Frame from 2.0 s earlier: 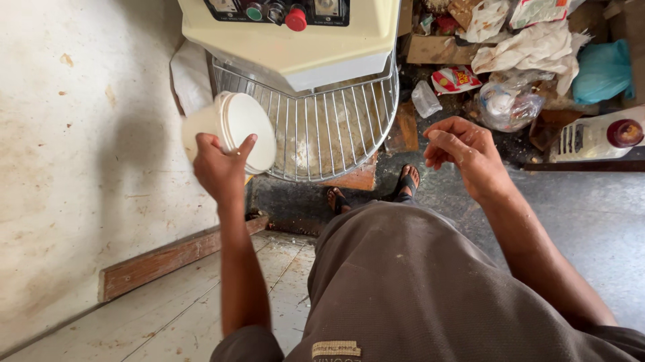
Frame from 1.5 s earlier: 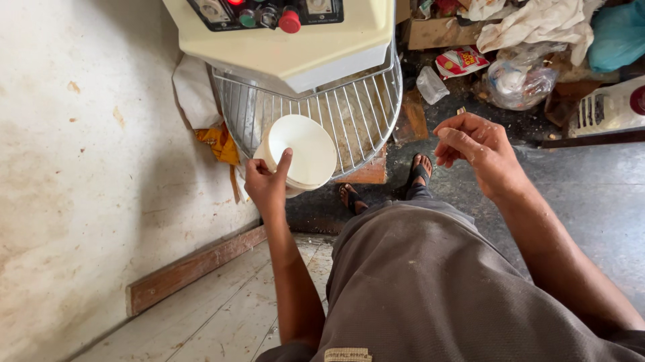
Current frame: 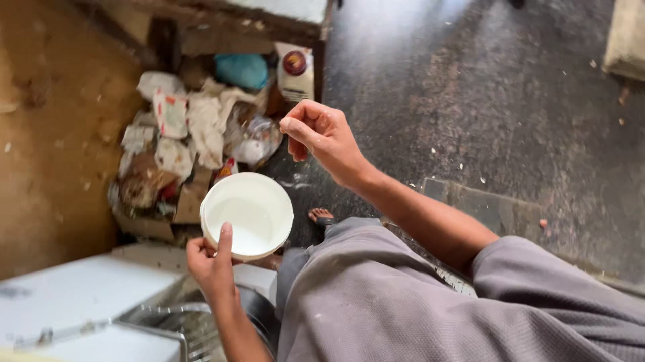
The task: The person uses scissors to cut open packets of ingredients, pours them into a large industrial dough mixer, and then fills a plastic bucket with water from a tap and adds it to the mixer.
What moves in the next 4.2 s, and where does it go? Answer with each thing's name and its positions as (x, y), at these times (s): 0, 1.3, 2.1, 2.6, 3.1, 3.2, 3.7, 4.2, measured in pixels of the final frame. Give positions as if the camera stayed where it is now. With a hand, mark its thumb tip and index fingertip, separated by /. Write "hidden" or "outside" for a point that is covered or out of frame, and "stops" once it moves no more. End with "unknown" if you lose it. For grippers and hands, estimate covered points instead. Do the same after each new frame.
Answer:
white plastic bucket: (247, 216) (316, 131) (466, 29) outside outside outside outside outside
left hand: (227, 226)/(217, 238) (298, 121)/(278, 124) (458, 6)/(435, 2) outside outside outside outside outside
right hand: (286, 122)/(287, 130) (406, 140)/(400, 145) (557, 30)/(545, 37) outside outside outside outside outside

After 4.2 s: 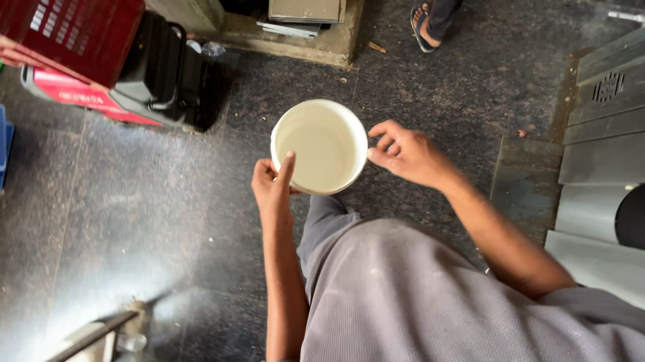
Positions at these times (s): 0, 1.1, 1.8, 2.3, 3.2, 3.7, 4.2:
white plastic bucket: (319, 147) outside outside outside outside outside outside
left hand: (288, 154)/(281, 167) outside outside outside outside outside outside
right hand: (368, 154)/(372, 133) outside outside outside outside outside outside

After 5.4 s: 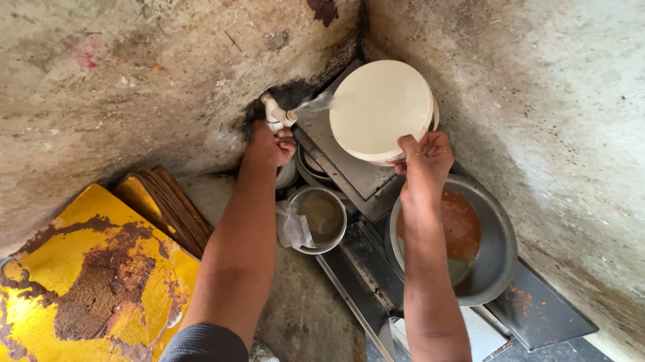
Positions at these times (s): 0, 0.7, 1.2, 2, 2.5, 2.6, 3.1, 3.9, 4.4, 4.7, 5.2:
right hand: (404, 137)/(418, 141) (400, 141)/(414, 145) (406, 143)/(421, 146) (407, 142)/(423, 145) (409, 144)/(423, 145) (409, 143)/(424, 144) (412, 144)/(429, 145) (414, 146)/(431, 146) (414, 149)/(429, 150) stops

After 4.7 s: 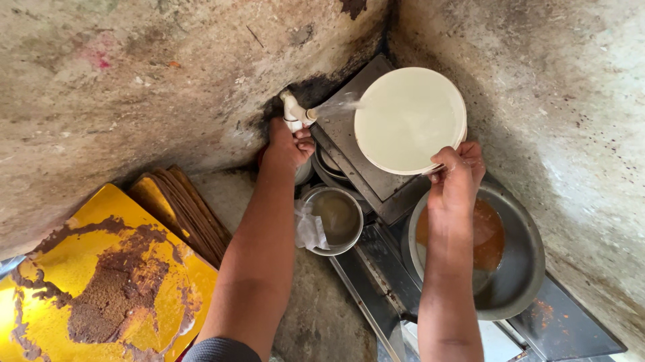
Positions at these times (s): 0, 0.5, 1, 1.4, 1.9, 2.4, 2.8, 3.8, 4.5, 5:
white plastic bucket: (410, 121) (412, 122) (409, 124) (407, 125) (405, 127) (408, 130) (406, 130) (406, 182) (439, 308) outside
left hand: (291, 118)/(301, 125) (292, 119)/(301, 124) (291, 118)/(301, 125) (292, 119)/(300, 125) (288, 118)/(299, 125) (286, 117)/(298, 124) (289, 116)/(297, 125) (269, 119)/(296, 123) (379, 270)/(371, 236) outside
right hand: (440, 153)/(457, 154) (440, 155)/(458, 157) (438, 157)/(455, 155) (437, 157)/(452, 157) (436, 160)/(451, 161) (438, 165)/(452, 164) (435, 165)/(450, 164) (433, 222)/(447, 216) (477, 354)/(501, 354) outside

